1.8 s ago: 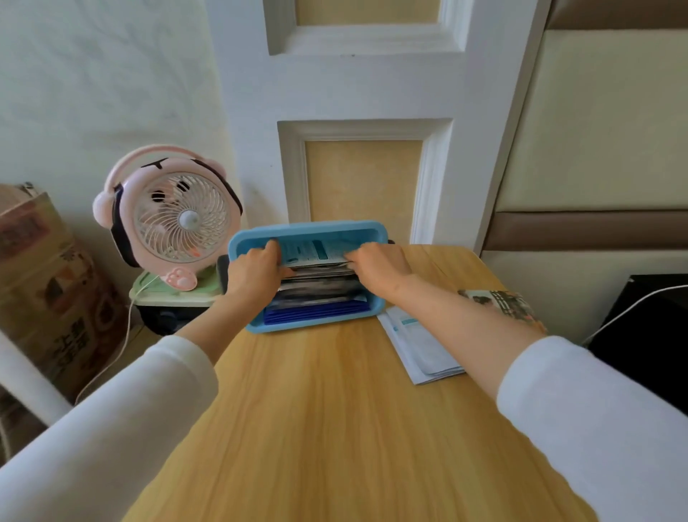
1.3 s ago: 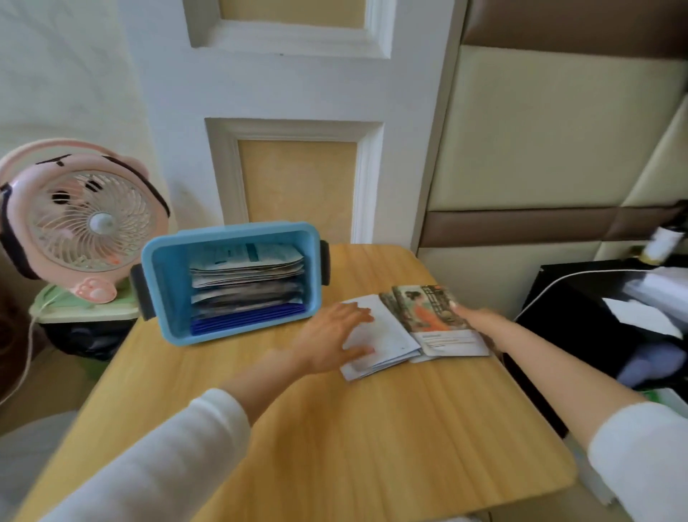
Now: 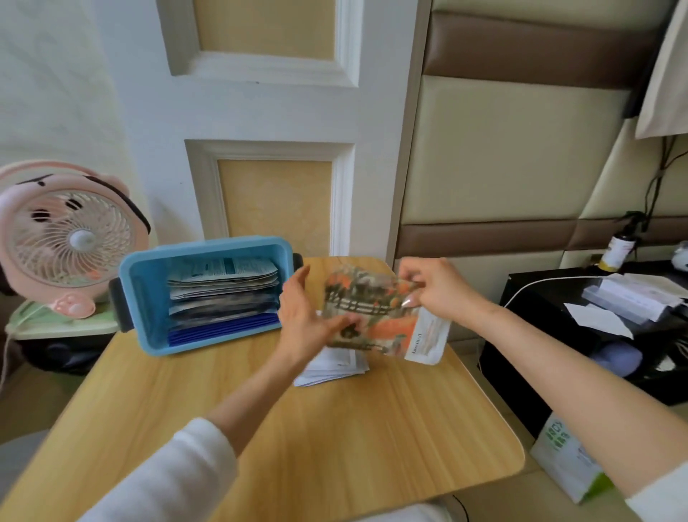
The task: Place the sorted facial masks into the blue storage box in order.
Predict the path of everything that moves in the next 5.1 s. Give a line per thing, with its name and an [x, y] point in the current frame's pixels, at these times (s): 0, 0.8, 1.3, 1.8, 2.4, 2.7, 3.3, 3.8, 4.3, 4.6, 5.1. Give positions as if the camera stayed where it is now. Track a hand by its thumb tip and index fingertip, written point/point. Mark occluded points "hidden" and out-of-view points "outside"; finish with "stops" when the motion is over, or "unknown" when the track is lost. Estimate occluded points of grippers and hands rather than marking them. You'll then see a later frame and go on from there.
stack of orange patterned mask packets: [382, 315] [217, 361] [213, 309] [229, 278] [225, 266] stops
stack of white mask packets: [331, 364] [331, 364] [331, 364] [331, 364] [331, 364] [331, 364] [335, 325] [334, 351] [327, 347] [329, 358] [287, 269]
left hand: [356, 315]/[314, 272] [197, 385]/[189, 352] [156, 321]/[142, 320] [195, 307]/[188, 280] [178, 285]/[180, 263] [253, 335]/[254, 321] [314, 338]/[273, 298] [315, 363]/[304, 338] [308, 367]/[298, 333] [310, 369]/[306, 338] [254, 276]/[251, 259]
right hand: [407, 297]/[406, 293] [256, 373]/[262, 348] [267, 313]/[273, 296] [269, 300]/[268, 266] [260, 273]/[253, 263] [341, 309]/[344, 311] [333, 321]/[321, 299] [360, 366]/[354, 337] [351, 348]/[362, 323] [330, 368]/[334, 345] [321, 276]/[328, 274]

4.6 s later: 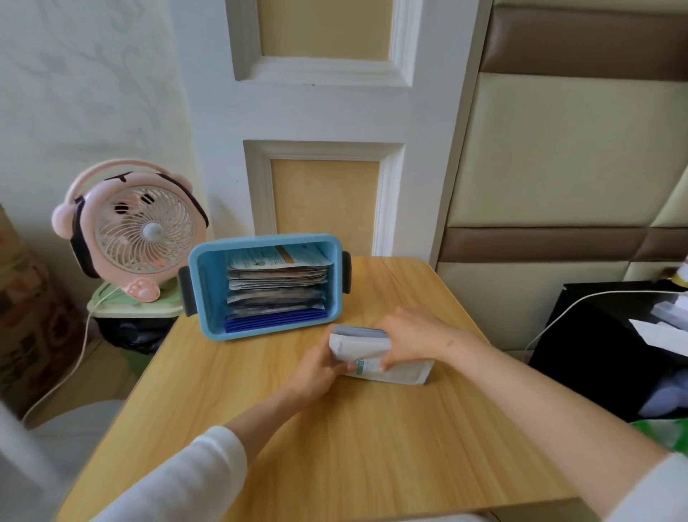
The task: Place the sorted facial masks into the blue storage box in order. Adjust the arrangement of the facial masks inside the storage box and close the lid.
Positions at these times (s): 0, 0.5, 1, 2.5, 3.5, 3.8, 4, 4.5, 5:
blue plastic storage box: [267, 285] [267, 285] [267, 285] [269, 274] [396, 373] [402, 383] stops
stack of teal and white mask packets: [276, 283] hidden hidden [277, 274] [387, 353] [387, 358] [400, 367] stops
stack of orange patterned mask packets: [278, 262] [278, 262] [278, 262] [277, 264] [388, 369] [388, 374] [427, 379] [427, 379] [396, 391]
stack of white mask packets: [378, 356] [344, 266] [271, 287] [262, 247] [400, 385] [403, 390] [429, 393] [399, 396] [399, 406]
stack of silver-gray mask packets: [276, 301] [276, 301] hidden [266, 288] [388, 335] [404, 343] [411, 341] stops
left hand: [356, 366]/[353, 335] [305, 272]/[303, 255] [259, 310]/[241, 276] [248, 335]/[256, 341] [360, 302]/[360, 316] [382, 291]/[394, 276] [392, 381]/[417, 354] [352, 391]/[343, 394] [354, 409]/[344, 418]
right hand: [377, 367]/[381, 344] [373, 275]/[380, 273] [294, 282]/[287, 279] [292, 227]/[291, 230] [446, 281]/[441, 292] [444, 325]/[424, 315] [440, 337]/[422, 322] [436, 397]/[441, 393] [433, 399]/[446, 407]

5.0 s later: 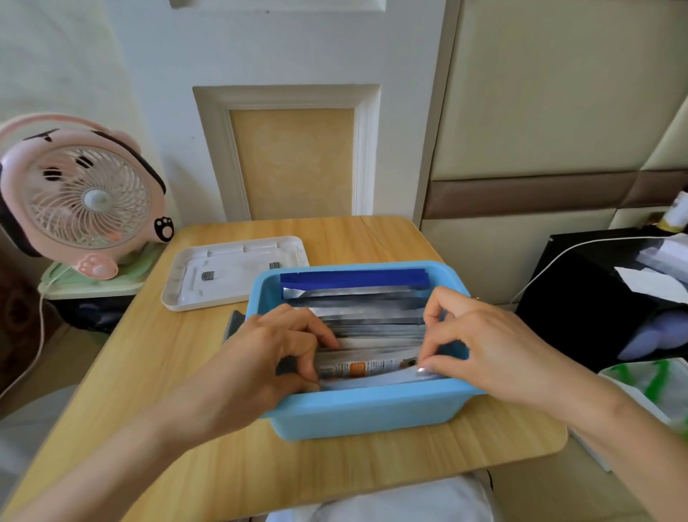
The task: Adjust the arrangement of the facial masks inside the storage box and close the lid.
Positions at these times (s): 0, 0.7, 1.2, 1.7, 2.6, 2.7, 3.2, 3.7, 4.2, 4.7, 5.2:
blue plastic storage box: [365, 349] [365, 349] [367, 354] [372, 365] [385, 299] [385, 294] [387, 295] [384, 292] [383, 296] [385, 301] [384, 303]
stack of teal and white mask packets: [371, 333] [371, 333] [360, 350] [366, 365] [403, 308] [403, 276] [398, 255] [397, 296] [390, 346] [391, 333] [394, 344]
stack of orange patterned mask packets: [368, 363] [363, 372] [364, 375] [370, 397] [426, 309] [425, 283] [420, 269] [421, 304] [418, 319] [419, 322] [422, 330]
stack of white mask packets: [371, 379] [372, 392] [375, 397] [383, 425] [443, 309] [442, 283] [440, 272] [440, 304] [438, 314] [441, 314] [443, 327]
stack of silver-gray mask packets: [360, 307] [360, 307] [353, 312] [345, 324] [368, 280] [370, 281] [374, 256] [372, 233] [369, 347] [368, 317] [371, 344]
left hand: [322, 384]/[306, 398] [278, 286]/[279, 278] [256, 301]/[260, 268] [255, 322]/[268, 289] [364, 393]/[388, 359] [421, 395]/[468, 363] [437, 369]/[490, 323] [407, 312]/[407, 238] [447, 252]/[437, 202] [441, 269]/[431, 231] [454, 275]/[435, 215]
right hand: [411, 367]/[424, 375] [444, 326]/[425, 291] [397, 283]/[377, 302] [430, 271]/[426, 233] [343, 196]/[315, 169] [351, 197]/[324, 143] [366, 187]/[342, 158] [373, 179]/[351, 151] [378, 185]/[353, 167] stops

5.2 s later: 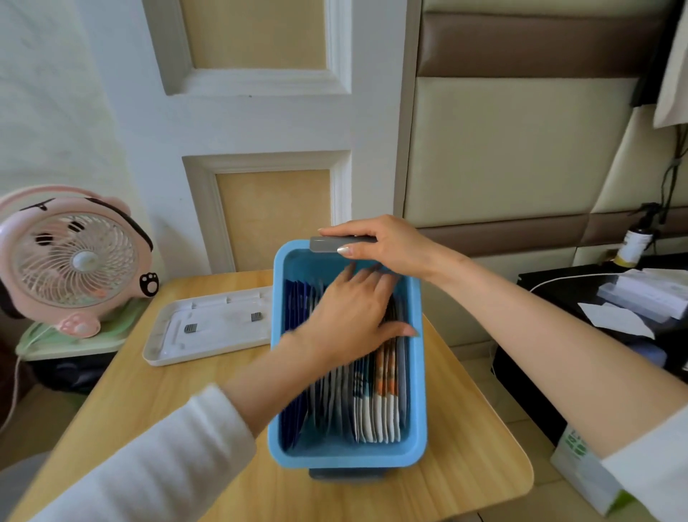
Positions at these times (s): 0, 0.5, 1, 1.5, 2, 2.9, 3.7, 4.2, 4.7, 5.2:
stack of teal and white mask packets: [363, 393] [367, 308] [367, 330] [362, 358] [360, 359] [361, 360] [359, 363] stops
stack of orange patterned mask packets: [386, 379] [385, 304] [383, 345] [384, 357] [381, 358] [382, 360] [382, 363] stops
stack of white mask packets: [403, 375] [401, 306] [398, 347] [399, 357] [397, 358] [398, 359] [399, 363] stops
stack of silver-gray mask packets: [333, 396] [330, 324] [341, 291] [338, 316] [331, 333] [330, 352] [330, 355] stops
left hand: [412, 325]/[394, 270] [410, 388]/[400, 326] [382, 353]/[349, 293] [344, 335]/[306, 290] [339, 355]/[299, 309] [287, 328]/[292, 277] [287, 328]/[284, 334] [296, 325]/[290, 338] [282, 319]/[285, 304] [290, 346]/[292, 342]

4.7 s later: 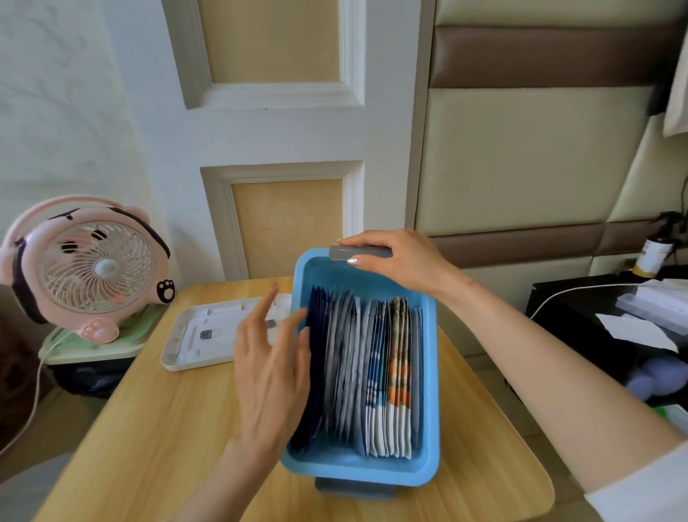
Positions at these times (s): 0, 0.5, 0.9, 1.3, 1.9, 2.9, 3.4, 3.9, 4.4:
blue plastic storage box: [362, 366] [363, 366] [364, 366] [360, 366] [357, 361] [379, 393] stops
stack of teal and white mask packets: [377, 375] [378, 376] [378, 376] [379, 355] [383, 313] [361, 385] stops
stack of orange patterned mask packets: [400, 375] [399, 376] [399, 376] [398, 375] [401, 313] [364, 401] stops
stack of white mask packets: [416, 375] [417, 376] [415, 376] [416, 375] [417, 325] [370, 416] stops
stack of silver-gray mask packets: [346, 366] [347, 368] [346, 367] [349, 311] [347, 323] [364, 358] stops
left hand: [299, 328]/[302, 313] [306, 355]/[308, 350] [304, 354]/[300, 357] [380, 379]/[353, 321] [419, 391]/[409, 335] [267, 350]/[271, 343] [315, 338]/[321, 336] [313, 337]/[314, 341] [307, 334]/[310, 342]
right hand: [348, 259]/[336, 241] [347, 259]/[336, 241] [347, 260]/[336, 242] [348, 258]/[337, 240] [349, 257]/[341, 239] [450, 353]/[460, 387] [403, 340]/[392, 335] [405, 342]/[401, 346] [403, 344]/[397, 347]

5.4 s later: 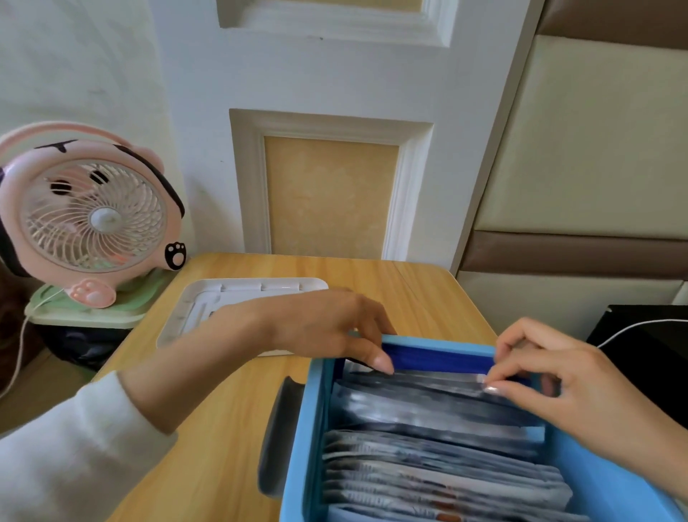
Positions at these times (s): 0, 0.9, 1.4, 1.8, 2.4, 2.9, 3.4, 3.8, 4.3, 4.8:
blue plastic storage box: [462, 443] [444, 433] [449, 437] [447, 435] [450, 438] [457, 449] [459, 452] [456, 450] [460, 453] [462, 458]
stack of white mask packets: [371, 514] hidden hidden hidden [370, 520] outside outside outside outside outside
left hand: [395, 364]/[379, 369] [397, 370]/[384, 373] [366, 369]/[376, 381] [370, 368]/[375, 374] [367, 368]/[379, 369] [397, 410]/[388, 399] [402, 381]/[403, 395] [378, 357]/[395, 380] [383, 367]/[395, 389] [401, 398]/[425, 394]
right hand: [487, 399]/[489, 399] [478, 392]/[493, 399] [489, 406]/[483, 405] [503, 401]/[490, 409] [509, 443]/[496, 414] [500, 422]/[486, 413] [508, 445]/[516, 439] [508, 423]/[527, 440] [516, 437]/[515, 431] [528, 442]/[504, 439]

